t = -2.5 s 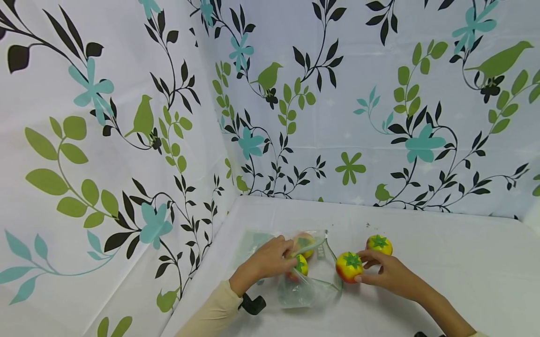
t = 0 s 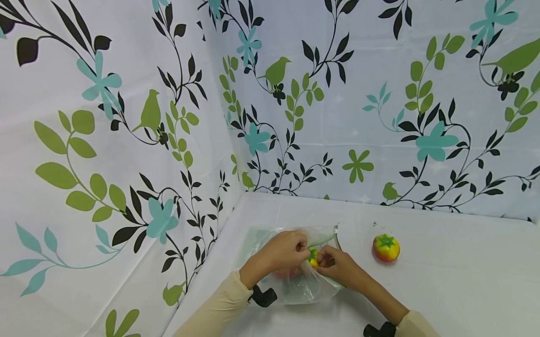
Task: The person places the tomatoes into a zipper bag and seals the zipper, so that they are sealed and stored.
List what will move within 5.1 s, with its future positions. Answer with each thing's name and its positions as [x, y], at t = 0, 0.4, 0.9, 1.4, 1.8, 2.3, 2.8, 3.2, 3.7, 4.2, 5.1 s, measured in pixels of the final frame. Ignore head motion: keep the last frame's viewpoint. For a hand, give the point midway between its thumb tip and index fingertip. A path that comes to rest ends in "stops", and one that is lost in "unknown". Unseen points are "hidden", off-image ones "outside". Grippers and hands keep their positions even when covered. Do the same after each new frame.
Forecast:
right hand: [312, 265] [306, 261] [301, 258] [304, 259] [316, 256] [354, 236] [380, 238] [387, 243] [386, 247] [387, 248] [376, 248]

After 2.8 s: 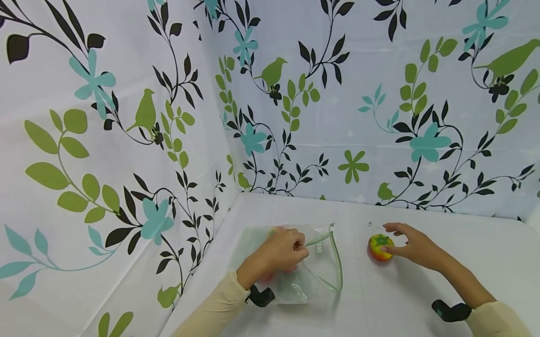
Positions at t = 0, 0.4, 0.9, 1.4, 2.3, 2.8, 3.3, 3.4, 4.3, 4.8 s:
yellow-red tomato with green top: [381, 247] [381, 247] [381, 248] [382, 248] [373, 248] [353, 254] [340, 258] [336, 260] [317, 263] [313, 261]
right hand: [376, 238] [382, 242] [381, 246] [382, 247] [372, 247] [352, 253] [340, 256] [336, 258] [313, 264] [312, 261]

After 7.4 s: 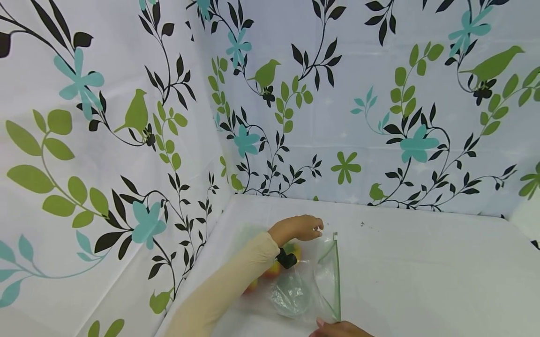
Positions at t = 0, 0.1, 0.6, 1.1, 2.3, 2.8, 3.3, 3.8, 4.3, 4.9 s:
clear zipper bag with green seal: hidden [289, 279] [289, 278] [297, 280] [325, 298] [324, 295] [322, 293] [321, 292] stops
left hand: [317, 232] [319, 233] [317, 234] [302, 232] [279, 257] [280, 249] [277, 243] stops

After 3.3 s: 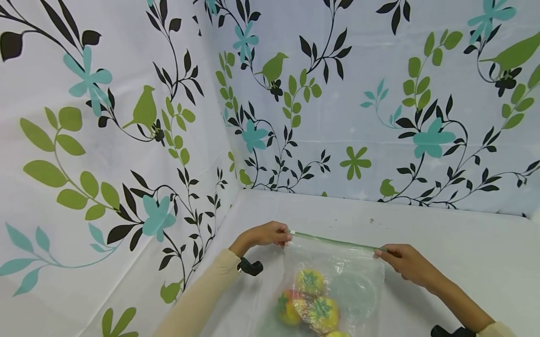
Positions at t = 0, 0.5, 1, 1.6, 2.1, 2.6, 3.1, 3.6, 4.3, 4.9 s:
left hand: [284, 239] [285, 236] [284, 235] [283, 236] [281, 237] [279, 236] [278, 236] [277, 235] [276, 236] [273, 235]
right hand: [370, 255] [360, 247] [321, 238] [288, 234] [282, 236] [282, 236] [285, 235] [294, 236] [308, 238] [326, 238]

